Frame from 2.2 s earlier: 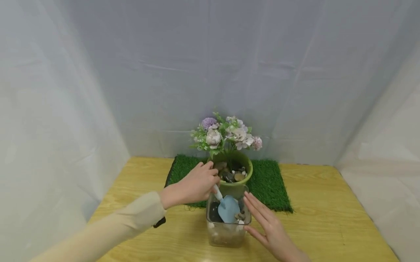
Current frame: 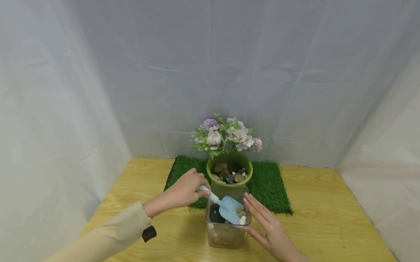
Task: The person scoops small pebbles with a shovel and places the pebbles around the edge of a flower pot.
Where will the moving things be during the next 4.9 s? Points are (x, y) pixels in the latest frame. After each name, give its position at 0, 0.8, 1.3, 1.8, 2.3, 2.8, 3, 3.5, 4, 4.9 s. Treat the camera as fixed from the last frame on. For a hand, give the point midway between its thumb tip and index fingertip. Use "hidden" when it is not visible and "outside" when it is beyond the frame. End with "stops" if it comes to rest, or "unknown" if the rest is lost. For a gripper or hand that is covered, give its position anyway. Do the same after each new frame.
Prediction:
light blue shovel with white handle: (224, 205) (211, 198) (210, 184) (202, 164) (200, 159) (201, 173) (207, 181) (225, 196) (231, 199) (229, 208)
scoop of tan and white pebbles: (242, 217) (230, 200) (227, 183) (218, 166) hidden hidden hidden hidden hidden hidden
left hand: (205, 192) (187, 191) (185, 180) (182, 162) (184, 152) (178, 167) (183, 173) (206, 179) (222, 179) (219, 190)

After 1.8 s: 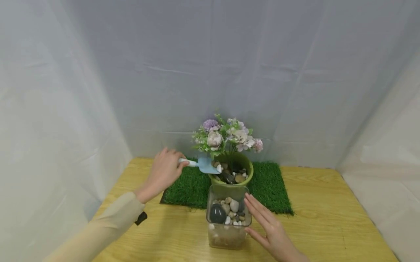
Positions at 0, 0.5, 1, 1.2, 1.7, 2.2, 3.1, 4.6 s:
light blue shovel with white handle: (203, 164) (201, 159) (201, 173) (207, 181) (225, 196) (231, 200) (230, 208) (226, 207)
left hand: (183, 162) (185, 152) (178, 167) (183, 173) (206, 180) (222, 179) (219, 191) (209, 193)

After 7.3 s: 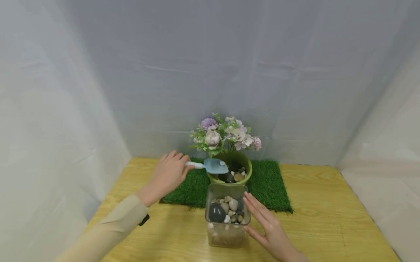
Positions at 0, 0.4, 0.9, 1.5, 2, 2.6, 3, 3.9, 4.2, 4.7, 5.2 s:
light blue shovel with white handle: (210, 166) (215, 161) (206, 165) (211, 176) (225, 193) (230, 209) (226, 208) (230, 209) (228, 209) stops
left hand: (187, 164) (197, 157) (187, 163) (187, 170) (205, 181) (218, 194) (211, 195) (216, 197) (213, 195) (214, 196) (210, 194)

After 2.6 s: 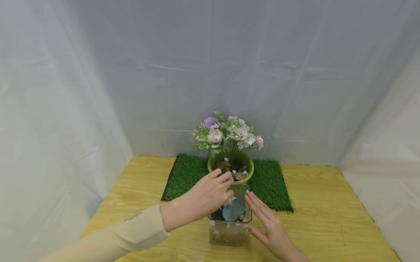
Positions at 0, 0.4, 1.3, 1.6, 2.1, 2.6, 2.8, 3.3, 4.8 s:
light blue shovel with white handle: (232, 207) (228, 206) (232, 207) (230, 207) (230, 208) (227, 209) (228, 207) (224, 203) (215, 201)
scoop of white and reddish-brown pebbles: hidden hidden hidden hidden hidden hidden (242, 218) (241, 213) (232, 207)
left hand: (221, 191) (214, 193) (218, 195) (215, 193) (216, 194) (212, 192) (211, 191) (202, 192) (189, 193)

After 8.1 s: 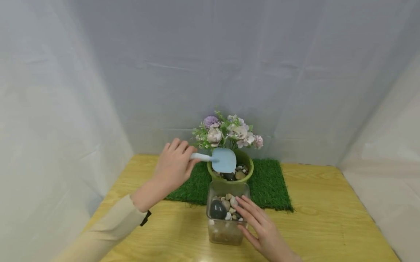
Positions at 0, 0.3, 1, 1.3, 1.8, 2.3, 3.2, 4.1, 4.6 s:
light blue shovel with white handle: (218, 159) (217, 181) (230, 209) (227, 205) (231, 209) (228, 203) (225, 202) (206, 187) (205, 165)
scoop of dark and beige pebbles: hidden hidden hidden hidden hidden hidden hidden (224, 184) (220, 161)
left hand: (194, 156) (195, 170) (220, 191) (215, 189) (221, 189) (211, 190) (201, 192) (180, 183) (182, 163)

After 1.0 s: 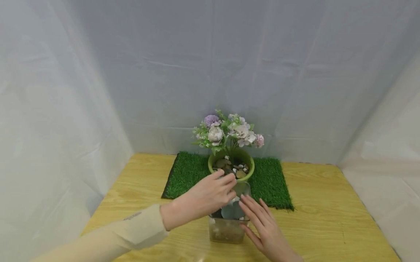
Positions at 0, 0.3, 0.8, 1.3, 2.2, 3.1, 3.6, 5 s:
light blue shovel with white handle: (231, 208) (229, 204) (233, 208) (229, 202) (226, 202) (207, 186) (206, 164) (202, 168)
scoop of dark and beige pebbles: hidden hidden hidden hidden hidden (226, 183) (221, 160) hidden
left hand: (221, 190) (216, 189) (222, 188) (212, 189) (202, 191) (181, 182) (183, 162) (178, 165)

